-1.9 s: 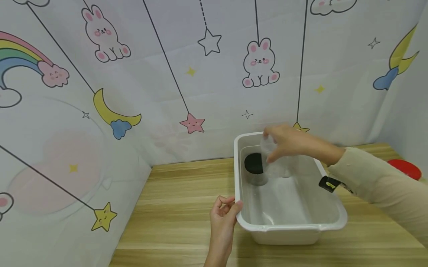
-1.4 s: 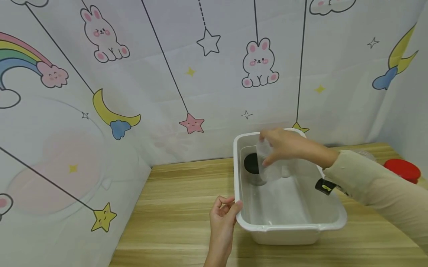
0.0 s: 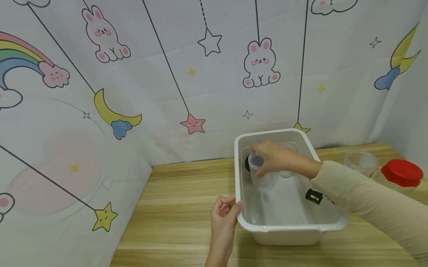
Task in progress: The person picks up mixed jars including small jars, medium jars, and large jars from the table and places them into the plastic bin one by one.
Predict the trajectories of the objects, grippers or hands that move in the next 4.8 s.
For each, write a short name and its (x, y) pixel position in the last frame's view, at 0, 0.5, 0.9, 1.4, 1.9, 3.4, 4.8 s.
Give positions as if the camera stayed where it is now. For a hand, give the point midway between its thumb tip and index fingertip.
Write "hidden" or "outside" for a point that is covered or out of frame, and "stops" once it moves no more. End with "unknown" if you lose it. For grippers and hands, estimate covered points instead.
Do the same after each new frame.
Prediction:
small clear jar with translucent lid: (259, 171) (255, 178) (253, 182) (253, 185) (252, 187) (254, 190) (255, 190)
right hand: (250, 166) (247, 172) (245, 175) (245, 177) (244, 179) (247, 182) (265, 153)

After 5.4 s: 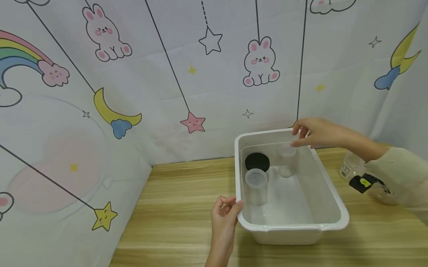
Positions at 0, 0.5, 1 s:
right hand: (286, 141) (304, 137) (315, 138)

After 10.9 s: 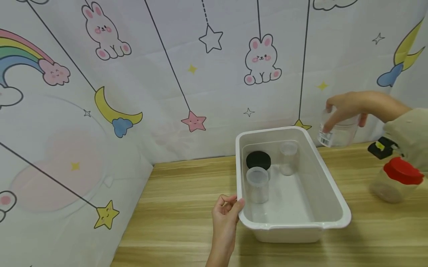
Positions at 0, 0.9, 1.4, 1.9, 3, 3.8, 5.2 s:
wide clear jar with barcode label: (338, 128) (319, 133) (307, 134) (297, 138) (288, 154) (286, 161) (285, 172)
right hand: (319, 121) (300, 126) (289, 129) (280, 132) (270, 148) (269, 156) (267, 165)

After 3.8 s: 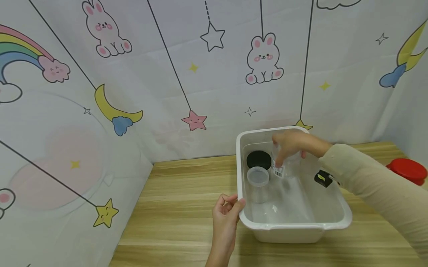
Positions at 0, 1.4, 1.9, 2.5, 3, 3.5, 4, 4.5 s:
wide clear jar with barcode label: (287, 161) (286, 172) (285, 176) (284, 179) stops
right hand: (270, 156) (268, 165) (267, 165) (266, 167) (268, 169) (269, 171) stops

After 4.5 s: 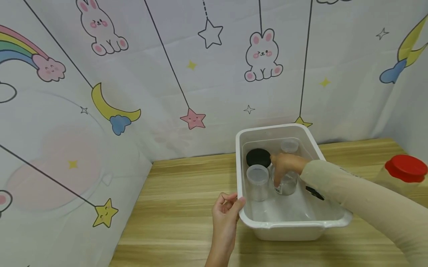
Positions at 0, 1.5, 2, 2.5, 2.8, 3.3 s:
right hand: (269, 171) (266, 166) (267, 161) (274, 156) (283, 149) (296, 145)

